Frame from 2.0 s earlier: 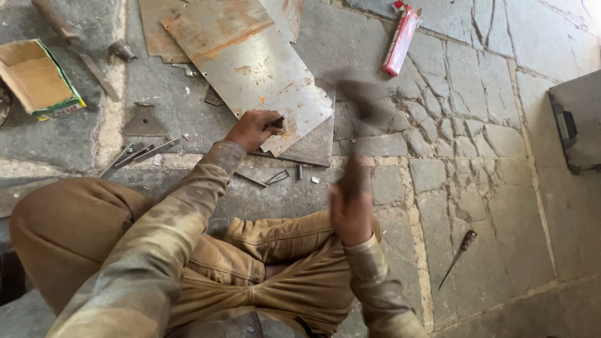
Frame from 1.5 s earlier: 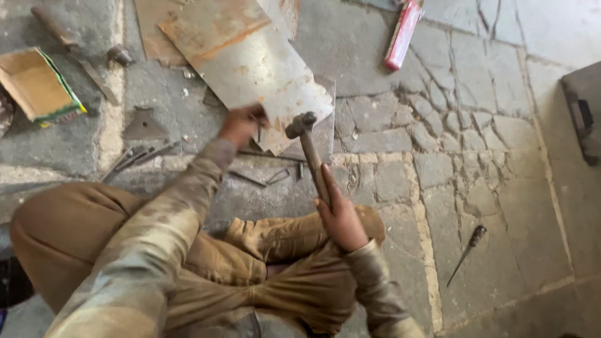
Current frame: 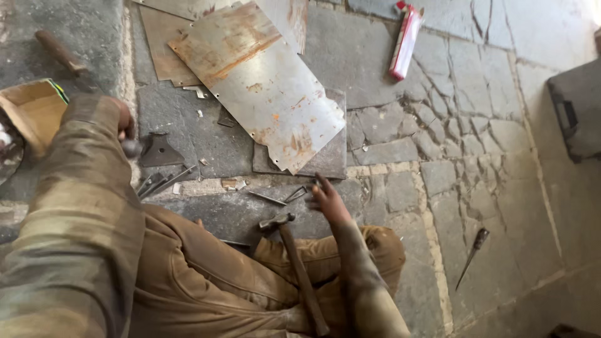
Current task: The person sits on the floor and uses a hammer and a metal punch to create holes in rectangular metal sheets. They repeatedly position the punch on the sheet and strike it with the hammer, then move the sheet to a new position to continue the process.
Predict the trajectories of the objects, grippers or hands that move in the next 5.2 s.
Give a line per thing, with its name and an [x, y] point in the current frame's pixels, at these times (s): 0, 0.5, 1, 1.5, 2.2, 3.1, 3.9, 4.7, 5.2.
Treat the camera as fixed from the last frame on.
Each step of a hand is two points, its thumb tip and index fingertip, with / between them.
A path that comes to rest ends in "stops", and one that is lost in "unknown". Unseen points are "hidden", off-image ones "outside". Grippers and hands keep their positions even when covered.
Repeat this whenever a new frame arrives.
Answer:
ball-peen hammer with wooden handle: [296, 263] [296, 263] [296, 263] [295, 243] [278, 171] [274, 158] [317, 152] [307, 194] [313, 198]
rusty notched metal sheet: [258, 86] [264, 88] [211, 61] [211, 76] [216, 81] [224, 88] [250, 99] [263, 94] [262, 59]
hollow cylindrical metal die: [131, 147] [194, 175] [263, 205] [229, 257] stops
left hand: [118, 58]/[118, 66] [246, 106]/[240, 105] [223, 107]/[218, 107] [210, 116]/[203, 122] [215, 125]/[208, 126] [238, 135]/[238, 140] [235, 142]/[236, 147] [201, 93]/[179, 89] [212, 71]/[207, 75]
right hand: [316, 191]/[318, 178] [308, 154]/[307, 148] [273, 218]/[268, 199] [302, 276]/[305, 245] [289, 197]/[297, 170] [279, 189]/[285, 162] [304, 194]/[329, 166] [308, 227]/[318, 197] [314, 227]/[325, 199]

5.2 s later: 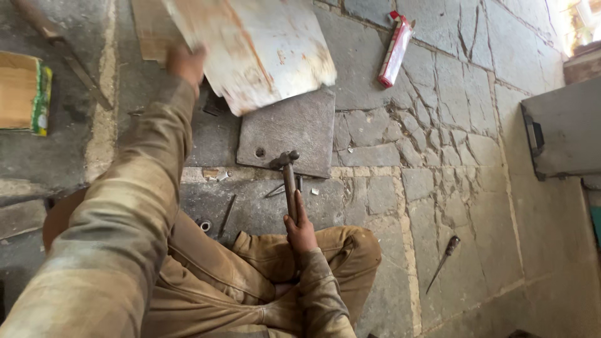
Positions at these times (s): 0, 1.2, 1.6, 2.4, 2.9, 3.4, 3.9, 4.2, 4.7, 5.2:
ball-peen hammer with wooden handle: [289, 183] [289, 144] [260, 151] [272, 171] [276, 176] [280, 179] [317, 173] [286, 151] [317, 162] [263, 157]
rusty notched metal sheet: [255, 42] [250, 71] [252, 73] [262, 70] [278, 83] [273, 56] [254, 65] [255, 65] [262, 68] [264, 68]
left hand: [203, 45]/[196, 49] [227, 125]/[226, 133] [231, 124]/[228, 127] [215, 72]/[193, 41] [239, 93]/[226, 106] [241, 76]/[235, 77] [231, 108]/[210, 111] [232, 109]/[211, 106] [249, 116]/[231, 114] [248, 115]/[233, 121]
right hand: [286, 216]/[300, 189] [282, 192]/[305, 163] [264, 189]/[273, 161] [272, 209]/[283, 183] [274, 212]/[287, 184] [277, 214]/[292, 187] [287, 192]/[318, 173] [277, 190]/[294, 165] [289, 196]/[322, 174] [263, 193]/[274, 164]

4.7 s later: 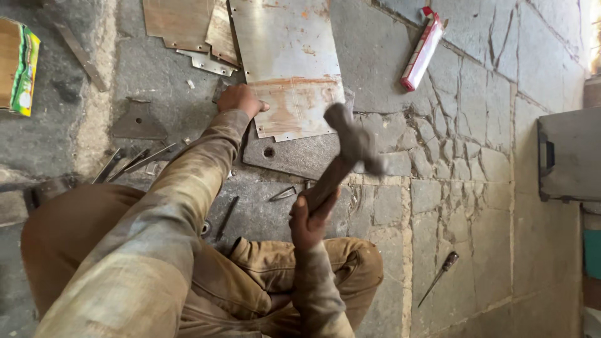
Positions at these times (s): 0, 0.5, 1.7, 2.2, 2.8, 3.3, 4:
ball-peen hammer with wooden handle: [338, 169] [279, 153] [311, 176] [274, 159] [313, 152] [286, 147] [364, 188]
rusty notched metal sheet: [289, 58] [292, 57] [234, 65] [239, 64] [273, 84] [275, 80] [285, 75]
left hand: [269, 107]/[250, 102] [268, 105]/[251, 110] [231, 107]/[225, 112] [237, 110]/[231, 116] [225, 106]/[197, 94] [220, 105]/[193, 93] [246, 114]/[229, 107]
right hand: [303, 200]/[341, 183] [274, 191]/[289, 162] [287, 194]/[315, 175] [269, 195]/[284, 169] [298, 198]/[328, 169] [284, 187]/[298, 161] [305, 197]/[343, 175]

